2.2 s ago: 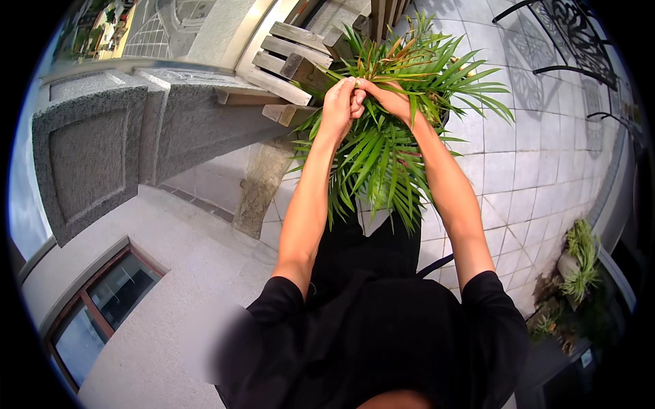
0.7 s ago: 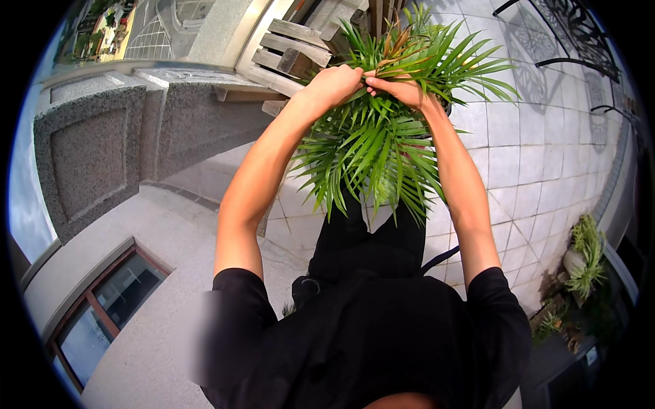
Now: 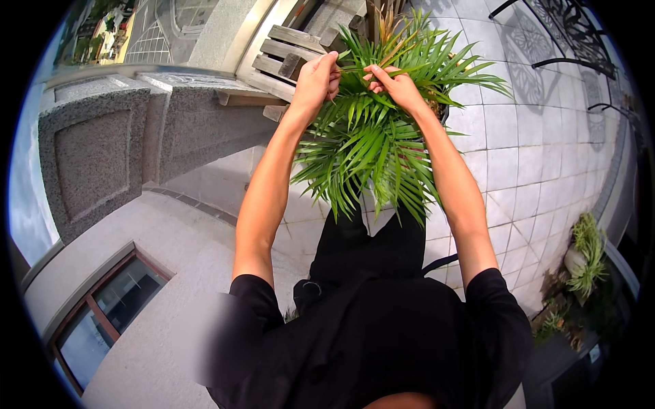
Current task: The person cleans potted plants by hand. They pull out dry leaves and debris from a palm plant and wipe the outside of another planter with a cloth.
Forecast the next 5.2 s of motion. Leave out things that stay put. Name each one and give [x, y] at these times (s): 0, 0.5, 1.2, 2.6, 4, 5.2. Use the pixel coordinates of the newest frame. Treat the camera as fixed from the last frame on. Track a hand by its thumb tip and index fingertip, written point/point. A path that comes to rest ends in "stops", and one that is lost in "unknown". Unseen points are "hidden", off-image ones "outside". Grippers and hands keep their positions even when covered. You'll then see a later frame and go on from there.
left hand: [336, 55]/[334, 71] [378, 51]/[371, 47] [362, 39]/[375, 48] [353, 34]/[360, 45] [363, 46]/[367, 55] [355, 48]/[362, 63]
right hand: [374, 68]/[366, 71] [381, 63]/[373, 63] [392, 47]/[385, 48] [384, 51]/[377, 52] [389, 48]/[383, 49] [378, 56]/[374, 54]

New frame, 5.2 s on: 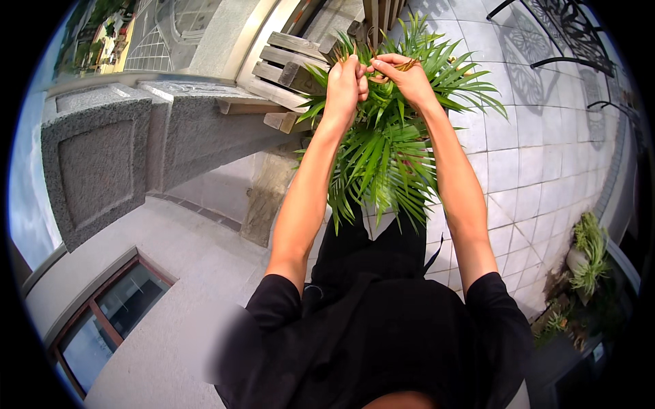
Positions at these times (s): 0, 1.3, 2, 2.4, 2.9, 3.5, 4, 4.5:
left hand: [353, 56]/[361, 70] [372, 64]/[371, 61] [373, 61]/[378, 61] [377, 61]/[384, 63] [348, 60]/[355, 72] [358, 49]/[362, 60] [371, 61]/[374, 67] [373, 65]/[372, 70]
right hand: [377, 63]/[373, 61] [379, 62]/[374, 61] [383, 58]/[377, 52] [379, 56]/[373, 57] [405, 47]/[401, 47] [371, 73]/[366, 59] [386, 51]/[380, 54] [378, 58]/[377, 56]

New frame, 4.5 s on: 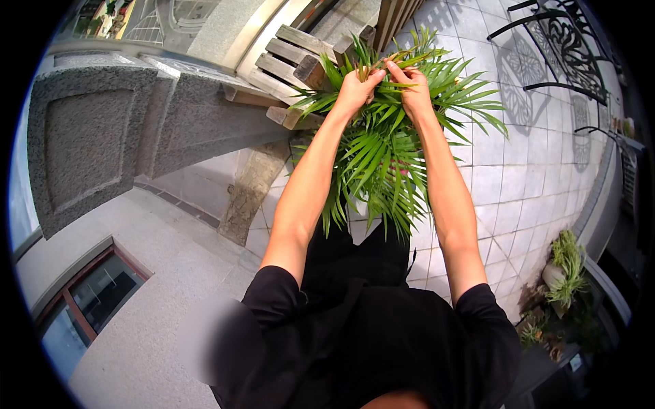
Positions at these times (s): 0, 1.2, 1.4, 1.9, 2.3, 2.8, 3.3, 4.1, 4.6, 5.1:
bunch of dry palm leaves: [381, 70] [390, 74] [389, 73] [398, 69] [394, 72] [393, 68] [405, 80] [450, 66] [414, 75] [410, 78]
left hand: [382, 72]/[380, 77] [370, 66]/[372, 75] [368, 65]/[371, 73] [375, 62]/[379, 74] [385, 70]/[391, 73] [389, 68]/[387, 71] [365, 58]/[369, 66] [384, 73]/[383, 79] [375, 70]/[374, 79] [367, 66]/[370, 71]
right hand: [389, 66]/[387, 63] [402, 67]/[394, 65] [406, 68]/[396, 66] [404, 67]/[399, 63] [401, 67]/[396, 62] [397, 69]/[393, 63] [402, 70]/[401, 66] [442, 57]/[438, 50] [410, 74]/[407, 69] [404, 74]/[400, 73]

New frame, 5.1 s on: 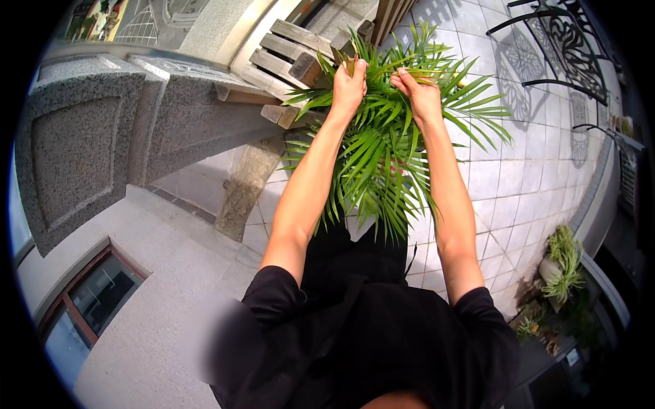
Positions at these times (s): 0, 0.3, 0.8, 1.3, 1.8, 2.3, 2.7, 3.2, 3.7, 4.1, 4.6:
bunch of dry palm leaves: [409, 75] [440, 77] [464, 162] [537, 217] [505, 240] [498, 194] [454, 129] [431, 129] [437, 136] [446, 132] [452, 139]
left hand: [364, 62]/[368, 67] [343, 57]/[356, 61] [433, 128]/[447, 129] [509, 174]/[510, 161] [492, 201]/[495, 190] [469, 159]/[470, 153] [413, 115]/[418, 107] [390, 109]/[394, 103] [391, 114]/[393, 105] [398, 110]/[387, 108] [406, 117]/[399, 111]
right hand: [403, 71]/[399, 70] [431, 72]/[425, 68] [446, 173]/[430, 159] [501, 192]/[495, 188] [490, 214]/[485, 214] [475, 171]/[468, 172] [426, 121]/[422, 122] [402, 111]/[401, 113] [406, 94]/[398, 90] [400, 84]/[394, 84] [410, 89]/[400, 89]

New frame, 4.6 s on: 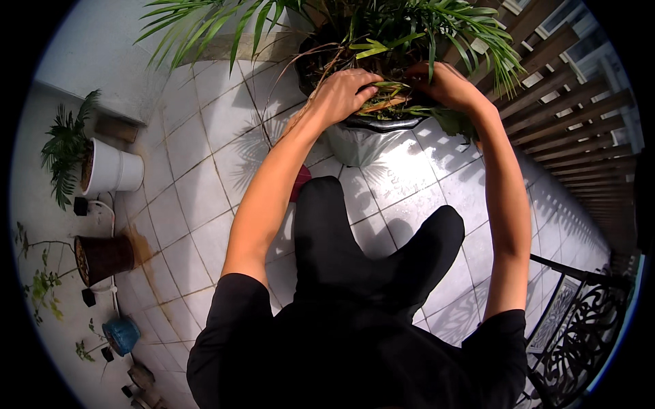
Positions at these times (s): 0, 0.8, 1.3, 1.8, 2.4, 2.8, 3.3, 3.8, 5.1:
bunch of dry palm leaves: [387, 94] [373, 98] [373, 98] hidden hidden hidden hidden hidden hidden
left hand: [372, 87]/[376, 76] [360, 87]/[357, 71] [315, 58]/[325, 50] [345, 85]/[340, 73] [357, 100]/[347, 83] [381, 104]/[366, 85] [382, 83]/[372, 67] [386, 66]/[370, 47] [379, 94]/[368, 72]
right hand: [420, 83]/[410, 71] [412, 84]/[406, 80] [411, 54]/[408, 49] [371, 84]/[370, 73] [373, 76]/[364, 69] [408, 76]/[409, 62] [401, 76]/[400, 69] [395, 70]/[393, 68] [403, 91]/[399, 91]

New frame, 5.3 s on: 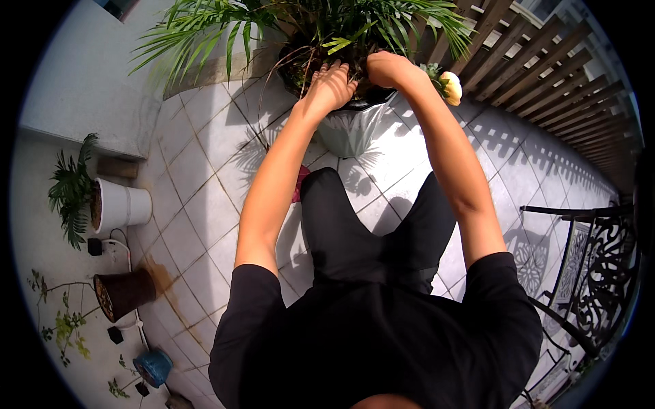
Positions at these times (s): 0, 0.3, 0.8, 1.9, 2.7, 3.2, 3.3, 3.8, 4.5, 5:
yellow rose with leafy stem: [449, 88] [449, 88] [421, 74] [364, 133] [417, 133] [423, 133] stops
left hand: [350, 81]/[339, 66] [367, 83]/[365, 68] [367, 92]/[357, 76] [346, 111]/[342, 93] [364, 107]/[364, 87] [332, 83]/[310, 76] [337, 88]/[312, 86] [331, 69]/[304, 60] [330, 114]/[324, 101] [344, 94]/[327, 80]
right hand: [370, 72]/[368, 71] [393, 105]/[385, 103] [382, 98]/[383, 85] [364, 68]/[366, 61] [386, 82]/[386, 68] [385, 69]/[379, 60] [383, 69]/[375, 61] [380, 59]/[377, 58] [410, 51]/[409, 45] [375, 49]/[374, 46]

